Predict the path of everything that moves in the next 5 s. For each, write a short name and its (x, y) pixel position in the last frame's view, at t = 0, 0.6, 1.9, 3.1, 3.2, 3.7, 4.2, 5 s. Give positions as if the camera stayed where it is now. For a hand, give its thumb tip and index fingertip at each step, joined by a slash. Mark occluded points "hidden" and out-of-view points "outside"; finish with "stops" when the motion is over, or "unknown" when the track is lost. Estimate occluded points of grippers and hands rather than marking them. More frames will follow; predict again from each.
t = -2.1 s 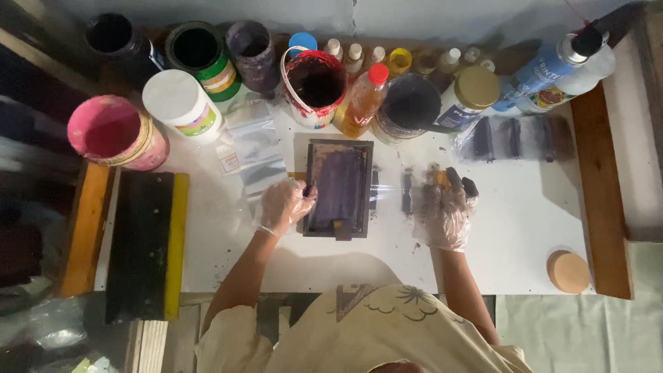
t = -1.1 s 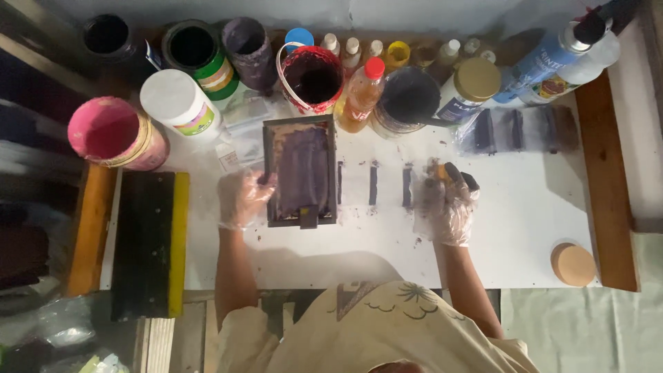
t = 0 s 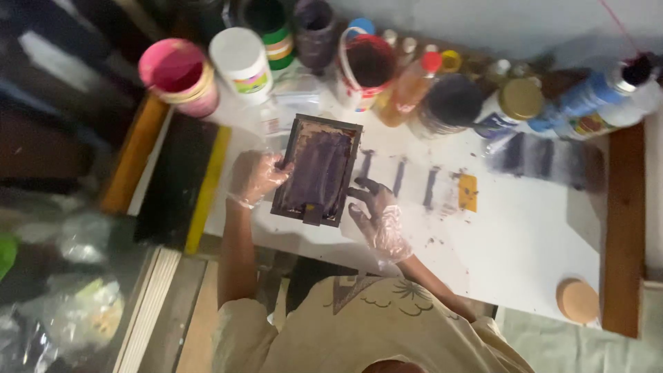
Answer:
small ink-stained screen printing frame: (317, 171) (208, 206) (179, 197) (230, 172) stops
left hand: (292, 168)/(278, 171) (187, 198)/(175, 218) (160, 179)/(130, 207) (352, 145)/(351, 136) (352, 146)/(351, 136) (350, 151)/(351, 138) (350, 157)/(349, 147) (354, 149)/(349, 148)
right hand: (351, 206)/(346, 193) (253, 232)/(245, 220) (256, 220)/(254, 219) (493, 167)/(490, 161) (495, 166)/(491, 160) (487, 171)/(475, 160) (489, 175)/(472, 159) (466, 175)/(467, 177)

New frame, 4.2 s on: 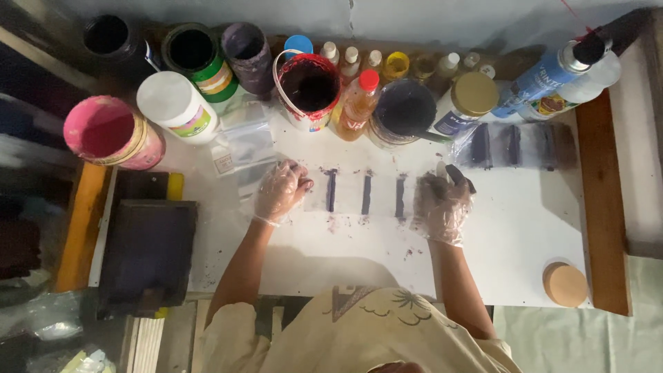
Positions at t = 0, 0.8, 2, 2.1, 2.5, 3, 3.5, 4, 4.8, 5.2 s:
clear plastic strip with dark printed stripes: (366, 195) (365, 192) (498, 181) (512, 171) (522, 146) (505, 143) (507, 138) (513, 140) (513, 147) (513, 147)
left hand: (308, 185)/(305, 176) (310, 179)/(304, 178) (427, 167)/(426, 165) (438, 165)/(438, 163) (457, 142)/(459, 133) (453, 137)/(455, 126) (456, 132)/(461, 120) (449, 146)/(462, 133) (375, 241)/(363, 241) (339, 226)/(326, 226)
right hand: (445, 193)/(429, 172) (428, 184)/(430, 185) (594, 171)/(597, 174) (609, 154)/(614, 155) (623, 129)/(628, 125) (575, 123)/(590, 115) (590, 106)/(598, 113) (585, 116)/(596, 117) (402, 195)/(389, 195) (312, 222)/(317, 203)

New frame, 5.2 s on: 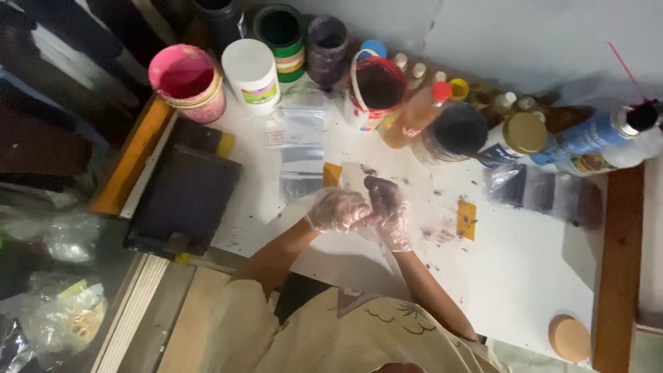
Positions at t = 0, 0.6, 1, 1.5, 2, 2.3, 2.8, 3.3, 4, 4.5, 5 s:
blank clear plastic strip: hidden (299, 148) (304, 158) (304, 157) (303, 157) (302, 156) (301, 150) (303, 156) (307, 158) (343, 175) (388, 201)
left hand: (371, 220)/(359, 216) (317, 151)/(317, 144) (298, 158)/(293, 157) (302, 159)/(298, 158) (303, 159)/(300, 159) (303, 159)/(299, 159) (324, 197)/(319, 160) (298, 163)/(294, 146) (303, 161)/(297, 156) (317, 183)/(314, 154) (348, 192)/(350, 170)
right hand: (362, 201)/(366, 187) (322, 182)/(320, 183) (312, 198)/(314, 193) (317, 188)/(322, 171) (311, 192)/(310, 187) (311, 190)/(311, 189) (310, 181)/(310, 172) (326, 173)/(324, 172) (349, 166)/(346, 160) (376, 193)/(372, 190) (435, 222)/(429, 220)

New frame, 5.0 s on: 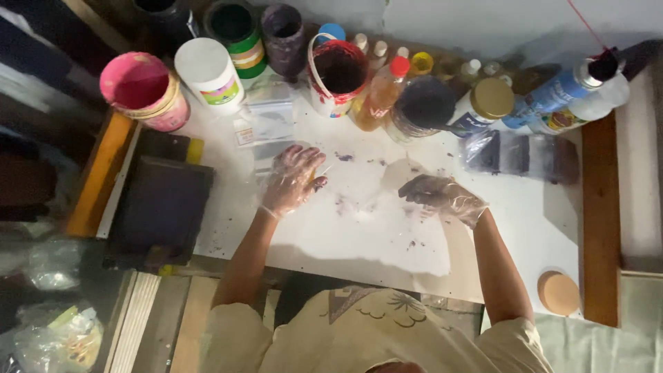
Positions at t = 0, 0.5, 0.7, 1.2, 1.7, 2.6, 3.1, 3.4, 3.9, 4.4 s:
blank clear plastic strip: (363, 183) (379, 185) (380, 183) (375, 182) (379, 182) (380, 183) (380, 183) (380, 183) (382, 183) (387, 182)
left hand: (324, 180)/(323, 158) (336, 189)/(333, 163) (338, 199)/(332, 172) (337, 178)/(334, 154) (330, 173)/(327, 154) (342, 187)/(340, 173) (340, 185)/(338, 173) (338, 185)/(338, 174) (338, 181)/(336, 168) (335, 177)/(335, 167)
right hand: (412, 198)/(406, 198) (458, 178)/(450, 172) (469, 174)/(469, 169) (423, 197)/(443, 181) (441, 187)/(458, 167) (444, 189)/(454, 179) (438, 188)/(452, 174) (440, 186)/(457, 171) (472, 185)/(475, 178) (476, 185)/(478, 181)

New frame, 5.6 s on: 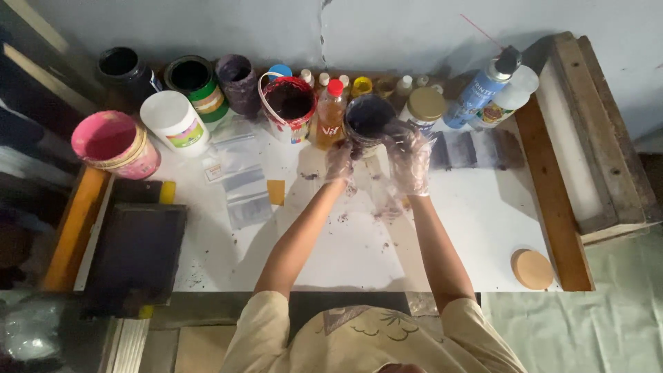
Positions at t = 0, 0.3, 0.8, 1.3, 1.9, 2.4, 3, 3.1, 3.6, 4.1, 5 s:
tub of dark purple ink: (369, 121) (379, 118) (382, 126) (380, 131) (378, 128) (383, 132) (376, 126) stops
ink-covered spatula with green handle: (393, 138) (399, 137) (401, 149) (404, 150) (408, 152) (409, 157) (397, 155) (398, 157) (397, 156) (404, 152) (381, 154)
left hand: (347, 141)/(350, 140) (366, 134)/(365, 135) (365, 139)/(352, 125) (352, 141)/(350, 130) (354, 140)/(353, 130) (355, 142)/(353, 131) (352, 138)/(342, 126) (353, 138)/(345, 127) (355, 144)/(347, 129) stops
right hand: (387, 133)/(392, 124) (392, 135)/(396, 129) (398, 142)/(399, 142) (401, 139)/(403, 139) (422, 142)/(410, 140) (408, 146)/(412, 143) (398, 144)/(390, 140) (391, 151)/(389, 140) (396, 146)/(389, 143) (401, 143)/(396, 141) (377, 156)/(374, 150)

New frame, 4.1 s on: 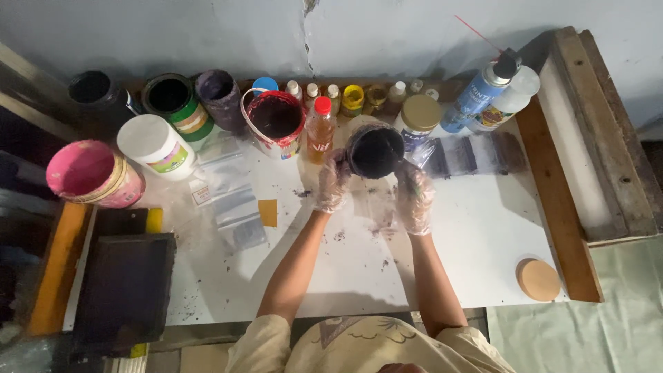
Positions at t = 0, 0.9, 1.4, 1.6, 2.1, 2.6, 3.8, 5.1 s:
ink-covered spatula with green handle: (404, 172) (380, 173) (393, 177) (399, 176) (413, 167) (406, 168) (413, 173) (413, 166)
right hand: (402, 170)/(396, 168) (376, 181)/(373, 175) (384, 179)/(381, 171) (391, 170)/(391, 165) (405, 158)/(403, 160) (422, 164)/(413, 162) (413, 180)/(415, 176) (441, 167)/(434, 168)

